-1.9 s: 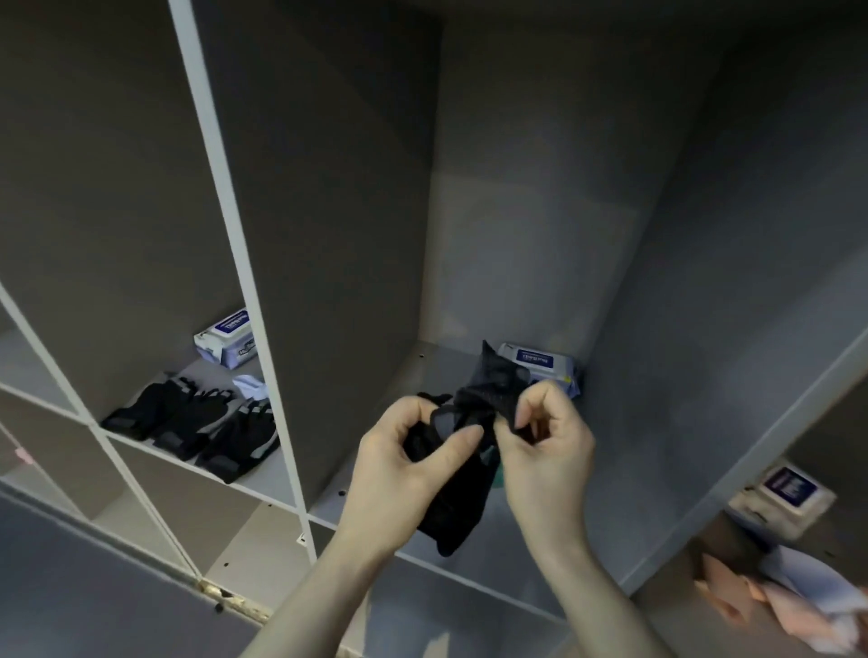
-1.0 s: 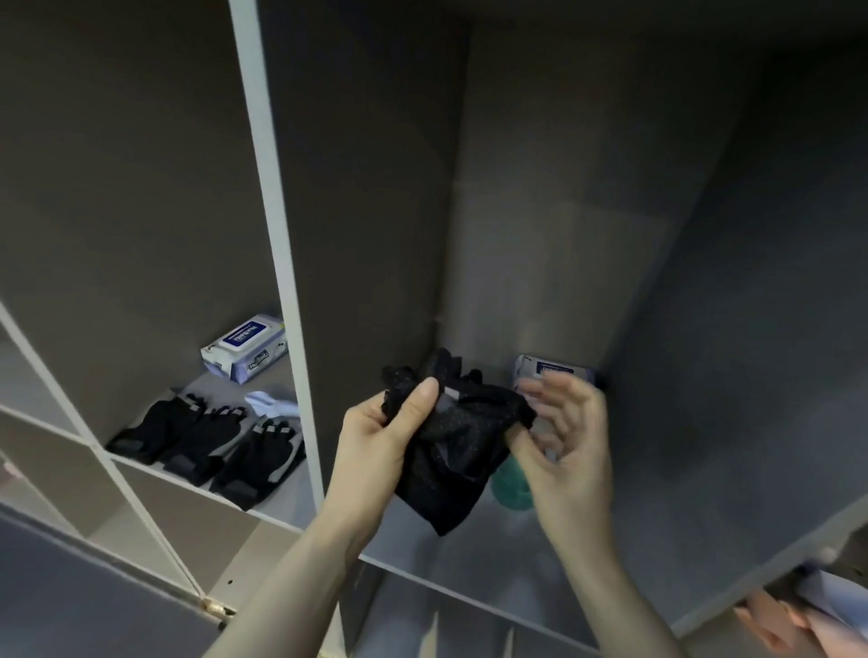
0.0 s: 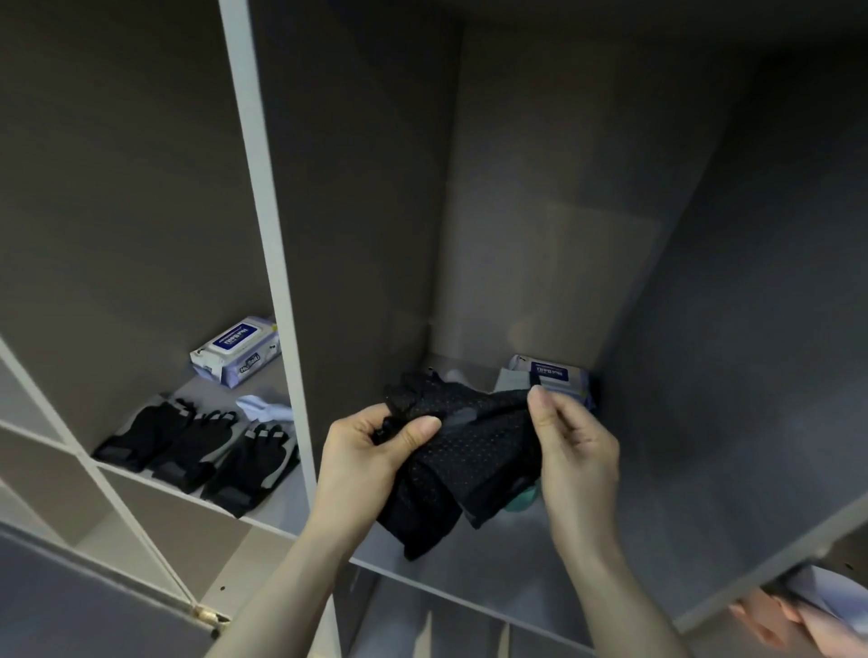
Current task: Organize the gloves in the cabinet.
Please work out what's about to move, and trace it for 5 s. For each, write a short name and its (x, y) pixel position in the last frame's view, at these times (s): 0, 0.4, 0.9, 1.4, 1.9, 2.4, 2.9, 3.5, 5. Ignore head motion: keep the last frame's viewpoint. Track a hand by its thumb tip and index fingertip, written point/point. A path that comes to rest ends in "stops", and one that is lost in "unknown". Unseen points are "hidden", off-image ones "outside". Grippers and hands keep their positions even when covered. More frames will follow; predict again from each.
grey and black fingerless glove: (481, 441) (456, 442) (484, 401) (467, 417) (488, 395) (487, 395) (559, 382) (448, 379) hidden
black fingerless glove: (418, 505) (418, 502) (421, 471) (395, 475) (414, 464) (435, 449) (441, 423) hidden hidden
left hand: (435, 422)/(438, 415) (436, 404)/(430, 433) (419, 391)/(428, 390) (455, 402)/(447, 408) (410, 376)/(434, 398) (450, 396)/(443, 358) (424, 404)/(435, 356) (430, 391)/(438, 354) (282, 537)/(294, 494)
right hand: (534, 386)/(516, 413) (479, 436)/(467, 414) (506, 415)/(501, 388) (489, 442)/(483, 399) (524, 413)/(539, 409) (525, 416)/(536, 383) (583, 386)/(594, 358) (426, 469)/(420, 431) (309, 554)/(322, 476)

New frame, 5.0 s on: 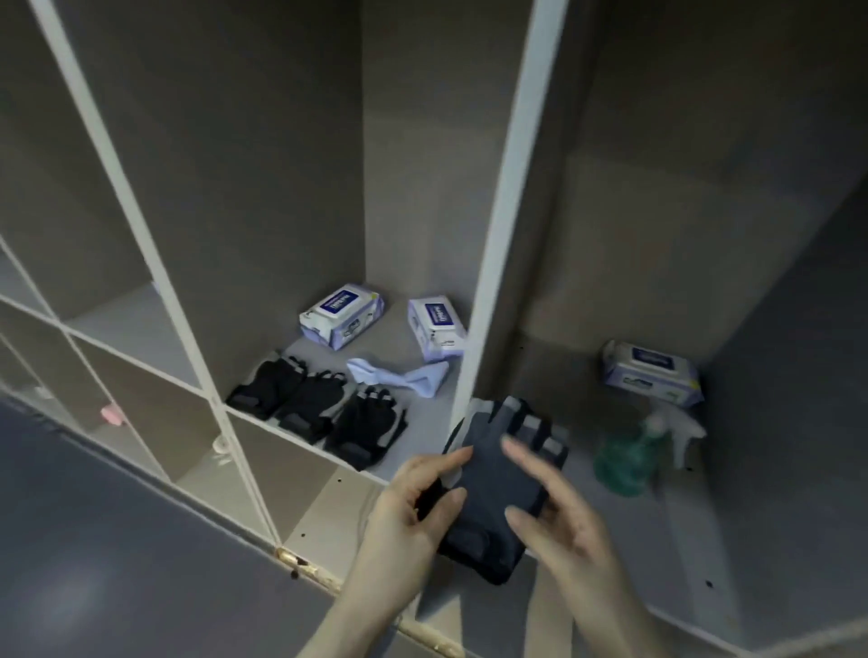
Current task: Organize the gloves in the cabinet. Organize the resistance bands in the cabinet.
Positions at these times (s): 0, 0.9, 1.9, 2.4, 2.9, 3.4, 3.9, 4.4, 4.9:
grey and black fingerless glove: (494, 482) (375, 411) (409, 412) (385, 439) stops
lavender resistance band: (400, 376) (400, 376) (400, 376) (400, 376) (400, 376) (400, 376) (400, 376) (377, 380) (348, 316)
left hand: (461, 490)/(475, 450) (356, 444)/(375, 404) (328, 441)/(340, 424) (330, 447)/(346, 432) (301, 427)/(319, 400) (307, 426)/(322, 402) (316, 381)/(326, 352) (320, 379)/(333, 358) (334, 327)/(331, 302)
right hand: (494, 508)/(510, 436) (407, 446)/(430, 397) (386, 443)/(409, 420) (372, 432)/(390, 404) (331, 450)/(360, 435) (337, 464)/(355, 440) (377, 387)/(380, 360) (393, 377)/(384, 374) (350, 327)/(349, 313)

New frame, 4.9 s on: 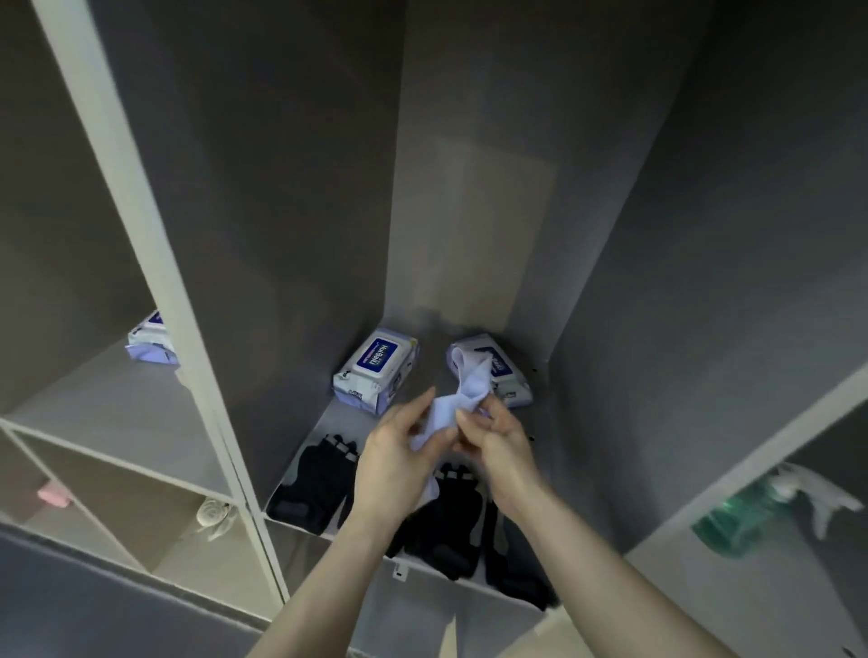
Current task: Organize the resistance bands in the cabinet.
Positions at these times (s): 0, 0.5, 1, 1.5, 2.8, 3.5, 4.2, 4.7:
lavender resistance band: (454, 404) (437, 472) (438, 512) (433, 547) (468, 595) (464, 558) (453, 562) (470, 584)
left hand: (453, 428)/(433, 388) (439, 481)/(429, 476) (434, 536)/(433, 507) (400, 499)/(413, 526) (480, 550)/(491, 525) (455, 514)/(473, 542) (438, 517)/(451, 553) (408, 454)/(417, 486)
right hand: (455, 416)/(452, 399) (431, 491)/(436, 475) (457, 518)/(472, 544) (467, 566)/(474, 567) (496, 560)/(527, 611) (490, 575)/(485, 555) (479, 572)/(468, 584) (539, 580)/(536, 609)

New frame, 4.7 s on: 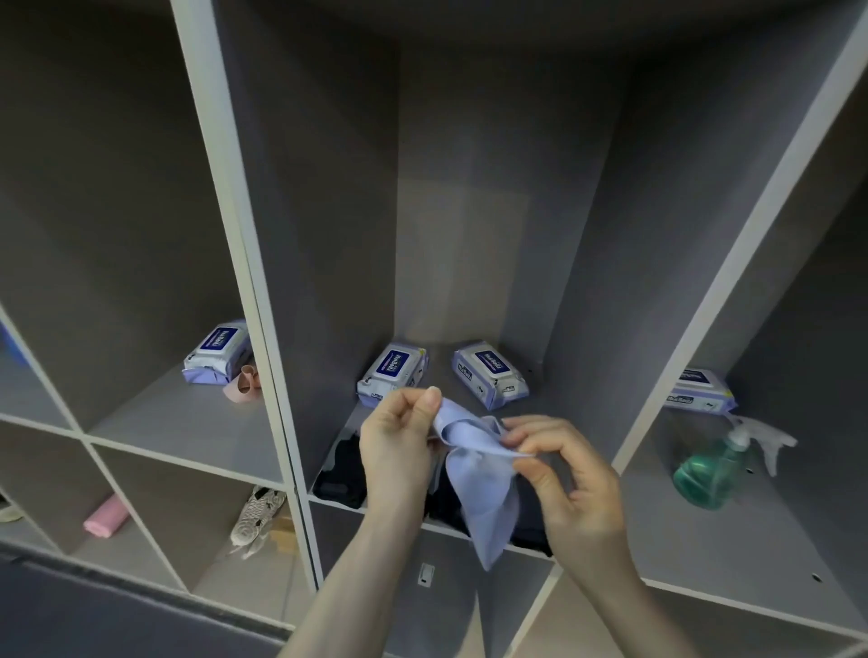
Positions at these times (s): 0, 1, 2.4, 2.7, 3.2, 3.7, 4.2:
lavender resistance band: (479, 468) (490, 495) (472, 470) (489, 449) (492, 447) (599, 525) outside
left hand: (430, 392)/(438, 409) (444, 394)/(457, 387) (499, 396)/(508, 409) (494, 405)/(470, 392) (528, 460)/(514, 434) (632, 470)/(648, 473) outside
right hand: (520, 449)/(516, 454) (538, 396)/(530, 408) (510, 416)/(498, 394) (508, 386)/(509, 403) (521, 367)/(524, 383) (618, 445)/(647, 453) outside

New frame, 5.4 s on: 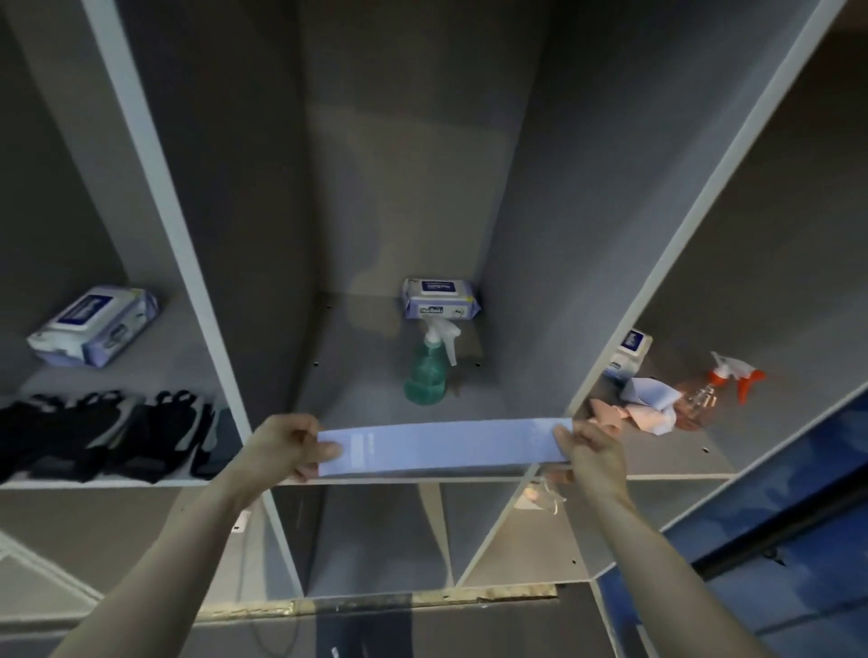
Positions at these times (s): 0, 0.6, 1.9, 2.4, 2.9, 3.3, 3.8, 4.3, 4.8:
lavender resistance band: (445, 445) (402, 453) (369, 466) stops
lavender resistance band: (651, 396) (651, 396) (651, 396) (651, 396) (647, 392) (676, 334) (688, 336) (707, 350) (697, 365)
left hand: (339, 454)/(320, 452) (306, 440)/(305, 424) (487, 437)/(495, 429) (632, 442)/(645, 420) (641, 428)/(658, 408) (647, 391)/(647, 370) (705, 335)/(691, 335) (694, 335)/(704, 358) (708, 327)/(695, 352)
right hand: (559, 433)/(557, 433) (486, 445)/(483, 444) (559, 443)/(563, 438) (667, 427)/(668, 405) (654, 389)/(646, 382) (712, 317)/(714, 301) (760, 297)/(753, 294) (714, 354)/(701, 345) (710, 361)/(678, 359)

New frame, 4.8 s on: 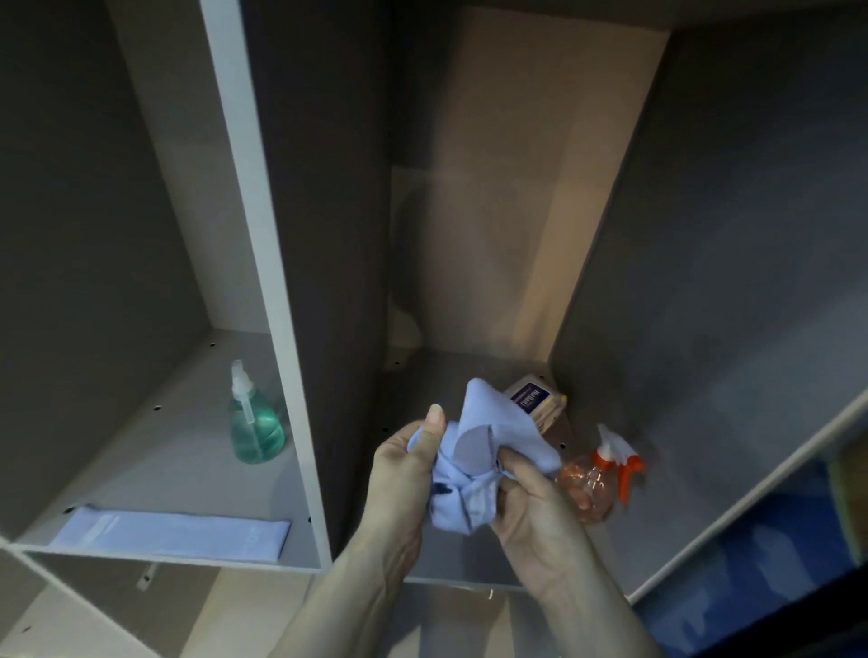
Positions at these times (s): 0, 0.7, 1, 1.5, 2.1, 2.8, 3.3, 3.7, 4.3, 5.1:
lavender resistance band: (475, 454) (470, 449) (471, 448) (473, 437) (496, 427) (505, 395) (479, 383) (473, 429) (471, 475) (460, 470)
left hand: (442, 407)/(458, 438) (435, 439)/(435, 467) (447, 442)/(446, 470) (421, 409)/(458, 426) (524, 463)/(498, 418) (474, 363)/(503, 390) (486, 402)/(444, 344) (459, 404)/(461, 395) (480, 422)/(472, 376) (448, 392)/(463, 404)
right hand: (493, 451)/(470, 442) (497, 456)/(485, 471) (477, 476)/(473, 468) (492, 488)/(505, 486) (503, 450)/(507, 467) (543, 389)/(528, 379) (488, 420)/(481, 407) (543, 400)/(535, 397) (521, 428)/(499, 427) (485, 417)/(496, 408)

